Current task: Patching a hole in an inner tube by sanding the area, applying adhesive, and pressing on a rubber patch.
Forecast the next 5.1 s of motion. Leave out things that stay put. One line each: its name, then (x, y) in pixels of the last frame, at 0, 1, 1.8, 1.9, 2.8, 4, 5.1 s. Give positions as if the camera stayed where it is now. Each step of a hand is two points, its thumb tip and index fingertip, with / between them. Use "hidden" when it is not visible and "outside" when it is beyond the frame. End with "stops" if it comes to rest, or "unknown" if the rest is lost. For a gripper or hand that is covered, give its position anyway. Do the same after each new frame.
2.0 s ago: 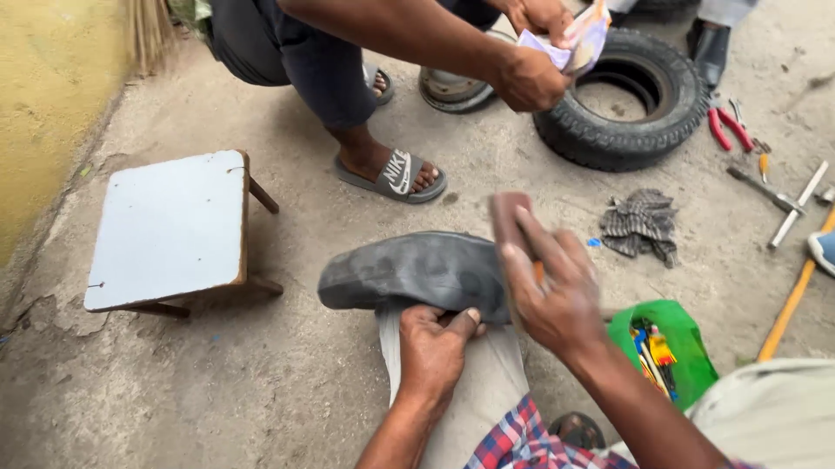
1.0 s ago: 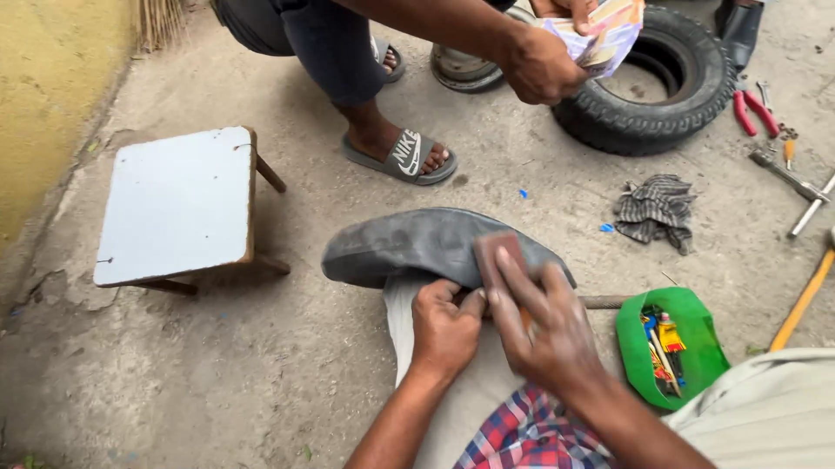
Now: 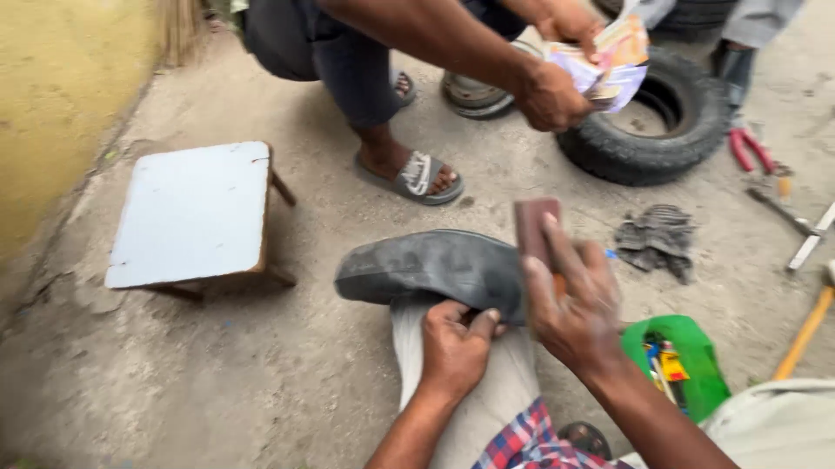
black rubber inner tube: (450, 270) (439, 264) (446, 267) (424, 264) (441, 283) (447, 267) (451, 261)
brown and orange sanding block: (543, 251) (509, 295) (507, 309) (472, 252) (517, 243) (508, 324) (526, 271)
left hand: (495, 309)/(500, 305) (487, 312)/(492, 312) (483, 317)/(485, 319) (473, 314)/(478, 315) (455, 317)/(457, 303) (473, 318)/(475, 305) (483, 315)/(485, 297)
right hand: (529, 267)/(542, 220) (497, 323)/(499, 276) (497, 332)/(498, 288) (470, 274)/(472, 233) (513, 246)/(523, 208) (495, 335)/(504, 290) (509, 279)/(526, 238)

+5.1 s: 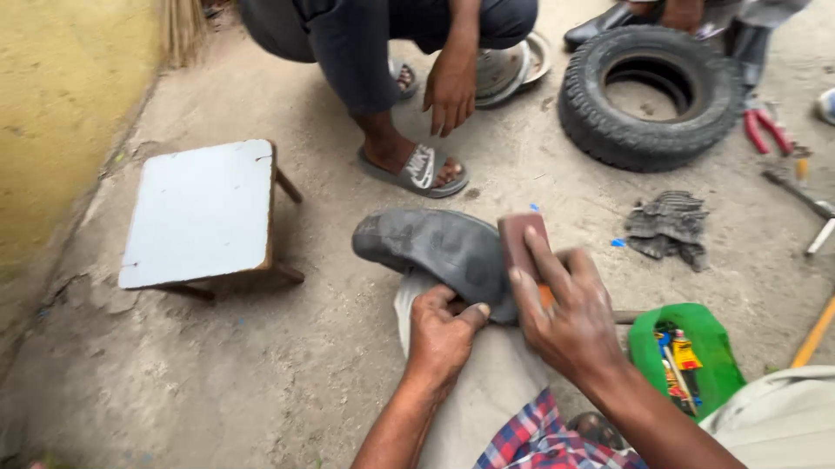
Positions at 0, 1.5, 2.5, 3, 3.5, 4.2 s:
black rubber inner tube: (454, 254) (435, 253) (447, 262) (466, 259) (464, 258) (457, 270)
brown and orange sanding block: (530, 263) (523, 283) (528, 207) (557, 258) (522, 319) (539, 239)
left hand: (486, 308)/(488, 290) (448, 253)/(464, 266) (447, 272)/(477, 271) (467, 274)/(480, 278) (464, 276)/(494, 285) (463, 284)/(485, 284)
right hand: (513, 272)/(529, 230) (519, 301)/(530, 260) (506, 244)/(522, 195) (544, 281)/(559, 231) (524, 326)/(530, 272) (522, 257)/(535, 216)

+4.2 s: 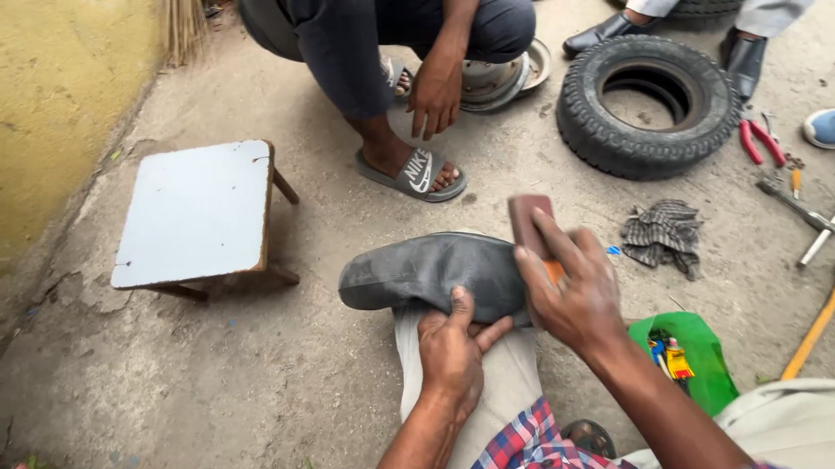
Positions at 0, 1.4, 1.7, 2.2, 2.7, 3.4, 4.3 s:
black rubber inner tube: (454, 271) (454, 255) (464, 265) (460, 259) (440, 261) (462, 260) (436, 263)
brown and orange sanding block: (538, 241) (496, 317) (539, 286) (510, 317) (505, 269) (544, 309) (500, 286)
left hand: (459, 285)/(482, 285) (439, 271)/(483, 274) (458, 273)/(471, 264) (455, 274)/(485, 273) (454, 273)/(479, 268) (464, 272)/(485, 268) (451, 275)/(475, 279)
right hand: (520, 260)/(535, 218) (483, 344)/(484, 291) (509, 300)/(522, 250) (499, 320)/(509, 264) (495, 289)/(500, 245) (544, 322)/(546, 280) (488, 312)/(493, 261)

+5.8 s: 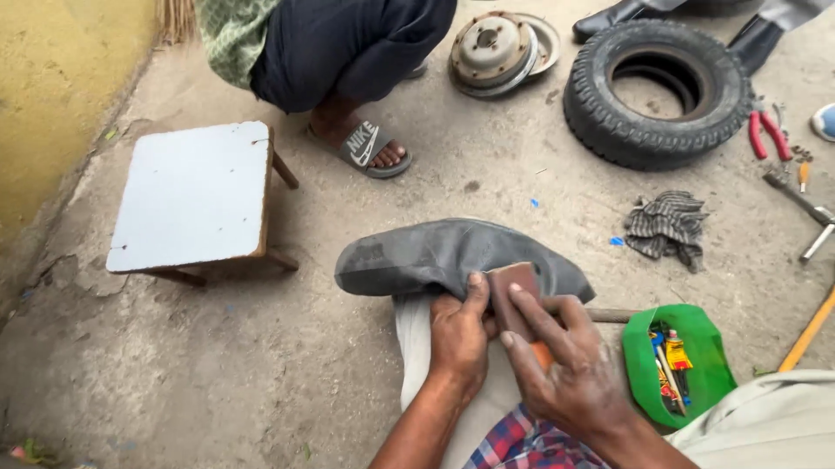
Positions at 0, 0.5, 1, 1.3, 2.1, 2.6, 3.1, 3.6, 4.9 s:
black rubber inner tube: (459, 257) (451, 271) (467, 274) (465, 271) (486, 268) (509, 243) (491, 238) (482, 248) (482, 248)
brown and orange sanding block: (523, 315) (505, 260) (519, 224) (498, 234) (748, 278) (714, 298) stops
yellow glue tube: (677, 353) (677, 353) (677, 353) (677, 353) (677, 353) (691, 358) (705, 363) (568, 399) (528, 230)
small pink glue cap: hidden hidden hidden hidden hidden hidden (707, 332) (552, 391) (493, 241)
left hand: (475, 272)/(497, 275) (462, 277)/(490, 272) (462, 281)/(486, 280) (467, 278)/(484, 272) (419, 269)/(427, 281) (430, 264)/(445, 281) (401, 278)/(432, 298) (548, 372)/(549, 359) (492, 255)/(490, 234)
right hand: (509, 342)/(512, 291) (507, 284)/(506, 243) (505, 262)/(509, 221) (491, 260)/(490, 220) (741, 278)/(756, 273) (665, 373)/(677, 369) (700, 366)/(686, 345) (579, 396)/(567, 378) (532, 234)/(526, 203)

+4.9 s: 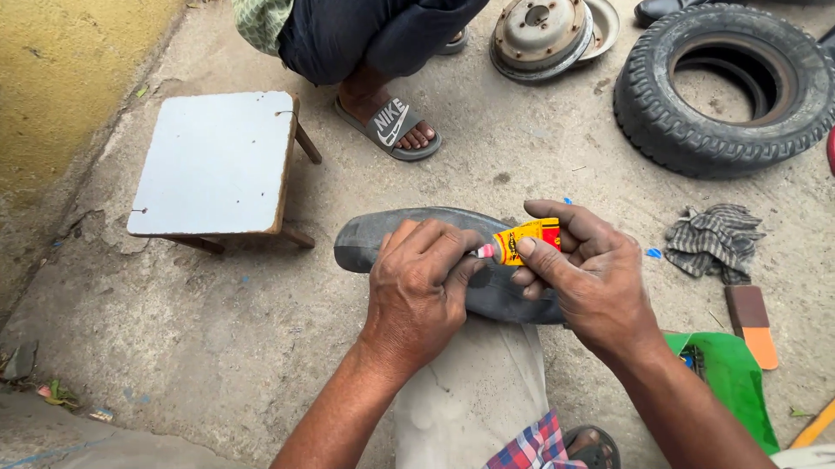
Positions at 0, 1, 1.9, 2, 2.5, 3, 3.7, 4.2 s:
yellow glue tube: (527, 241) (522, 253) (523, 250) (522, 250) (520, 250) (516, 252) (510, 250) (517, 255)
small pink glue cap: (484, 251) (481, 267) (468, 267) stops
left hand: (479, 268)/(479, 245) (477, 280)/(472, 255) (468, 276)/(463, 265) stops
right hand: (530, 247)/(530, 210) (521, 255)/(523, 222) (519, 250)/(519, 246) (515, 253)/(517, 246) (514, 251)/(515, 248) (510, 254)/(517, 240) (508, 249)/(511, 237) (524, 270)/(513, 251)

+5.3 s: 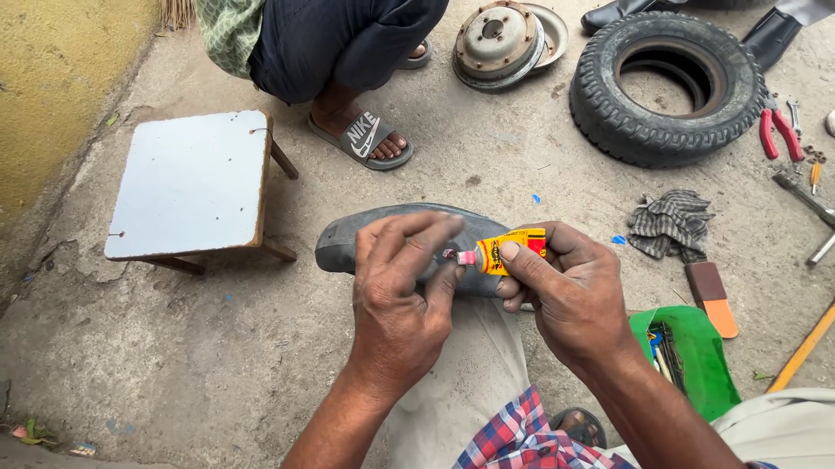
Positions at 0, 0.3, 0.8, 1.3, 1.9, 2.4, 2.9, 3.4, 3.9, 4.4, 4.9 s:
black rubber inner tube: (437, 241) (437, 241) (437, 241) (437, 241) (437, 241) (422, 256) (426, 265) (428, 267) (427, 265) (426, 265) (420, 261)
yellow glue tube: (511, 251) (519, 245) (617, 211) (688, 349) (657, 362) stops
small pink glue cap: (466, 258) (473, 250) (559, 204) (666, 338) hidden hidden (634, 346) stops
left hand: (460, 263)/(462, 238) (461, 251)/(457, 257) (433, 256)/(432, 235) (352, 318)/(365, 316) (423, 284)/(436, 292) (394, 273)/(424, 264) (401, 280)/(433, 271) stops
right hand: (514, 247)/(504, 244) (520, 241)/(514, 231) (601, 209)/(594, 190) (699, 348)/(697, 342) (642, 299)/(641, 287) (470, 312)/(462, 259) (461, 352)/(451, 297) (464, 348)/(456, 294) (458, 342)/(450, 292) (461, 332)/(451, 283) (451, 323)/(443, 275)

